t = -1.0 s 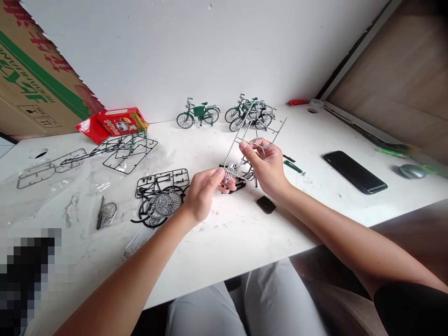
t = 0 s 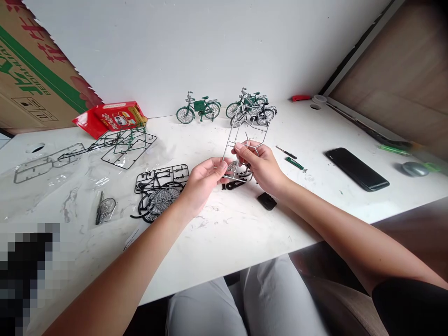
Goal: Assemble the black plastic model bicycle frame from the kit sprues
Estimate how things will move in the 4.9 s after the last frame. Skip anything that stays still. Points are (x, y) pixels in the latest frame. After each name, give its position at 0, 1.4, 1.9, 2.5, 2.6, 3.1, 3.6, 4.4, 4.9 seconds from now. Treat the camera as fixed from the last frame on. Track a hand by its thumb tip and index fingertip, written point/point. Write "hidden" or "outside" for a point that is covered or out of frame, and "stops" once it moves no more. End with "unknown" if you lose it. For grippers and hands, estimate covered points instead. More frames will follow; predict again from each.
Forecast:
silver plastic parts sprue: (245, 147) (245, 148) (252, 143) (245, 144) (245, 144) (242, 145) (278, 117) (229, 153) (212, 149)
left hand: (231, 162)/(232, 163) (231, 166)/(226, 164) (214, 151)/(234, 172) (228, 163)/(225, 164) (228, 165)/(226, 166) (209, 174)/(218, 178) (189, 162)/(197, 165) (237, 170)/(230, 168) (224, 157)/(218, 159)
right hand: (235, 145)/(238, 155) (229, 155)/(232, 164) (243, 137)/(245, 153) (241, 138)/(239, 152) (242, 138)/(238, 150) (234, 145)/(234, 155) (260, 123)/(261, 140) (232, 153)/(226, 164) (226, 167)/(228, 170)

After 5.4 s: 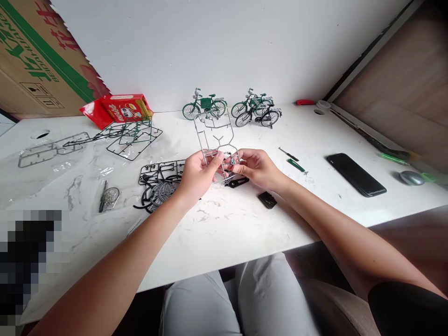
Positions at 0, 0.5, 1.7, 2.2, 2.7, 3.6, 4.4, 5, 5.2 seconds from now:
left hand: (228, 151)/(222, 155) (233, 156)/(227, 159) (232, 155)/(221, 158) (228, 158)/(219, 159) (228, 163)/(222, 163) (225, 154)/(217, 157) (225, 155)/(219, 158) (212, 154)/(216, 151) (211, 158)/(216, 151)
right hand: (231, 168)/(234, 168) (231, 166)/(234, 163) (228, 166)/(230, 165) (230, 161)/(227, 167) (228, 166)/(228, 174) (239, 147)/(235, 145) (247, 265)/(252, 274) (245, 163)/(238, 161) (223, 140)/(216, 139)

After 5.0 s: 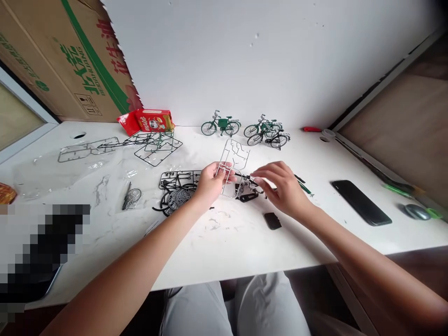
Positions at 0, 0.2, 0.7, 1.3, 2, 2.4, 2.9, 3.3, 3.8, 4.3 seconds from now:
left hand: (226, 169)/(230, 166) (225, 172)/(230, 166) (230, 170)/(234, 167) (226, 160)/(228, 163) (230, 158)/(231, 169) (231, 160)/(231, 175) (220, 154)/(229, 159) (223, 156)/(226, 162) (224, 158)/(230, 161) (228, 163)/(234, 159)
right hand: (257, 180)/(250, 178) (240, 158)/(234, 157) (236, 158)/(237, 157) (228, 173)/(229, 152) (231, 173)/(229, 154) (233, 177)/(226, 161) (246, 169)/(233, 159) (232, 179)/(222, 163) (233, 166)/(231, 158) (235, 164)/(235, 160)

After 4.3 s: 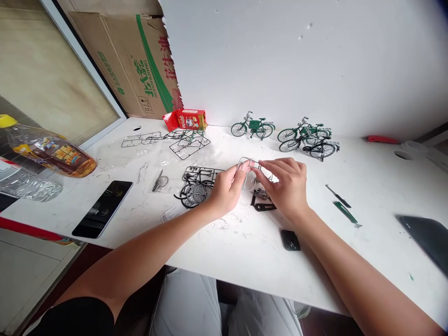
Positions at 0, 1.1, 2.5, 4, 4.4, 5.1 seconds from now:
silver plastic parts sprue: (253, 176) (250, 179) stops
right hand: (256, 169)/(258, 165) (258, 172)/(252, 164) (252, 175)/(248, 168) (255, 172)/(252, 167) stops

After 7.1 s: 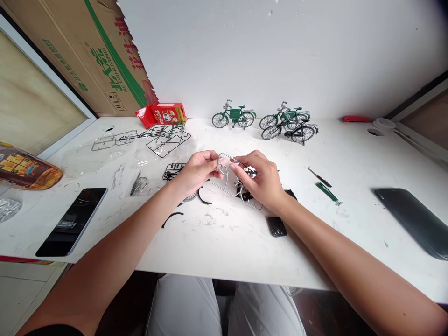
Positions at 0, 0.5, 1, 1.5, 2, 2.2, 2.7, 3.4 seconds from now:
left hand: (228, 160)/(219, 165) (227, 158)/(232, 162) (225, 155)/(226, 157) (228, 158)/(228, 159) (227, 156)/(229, 161) stops

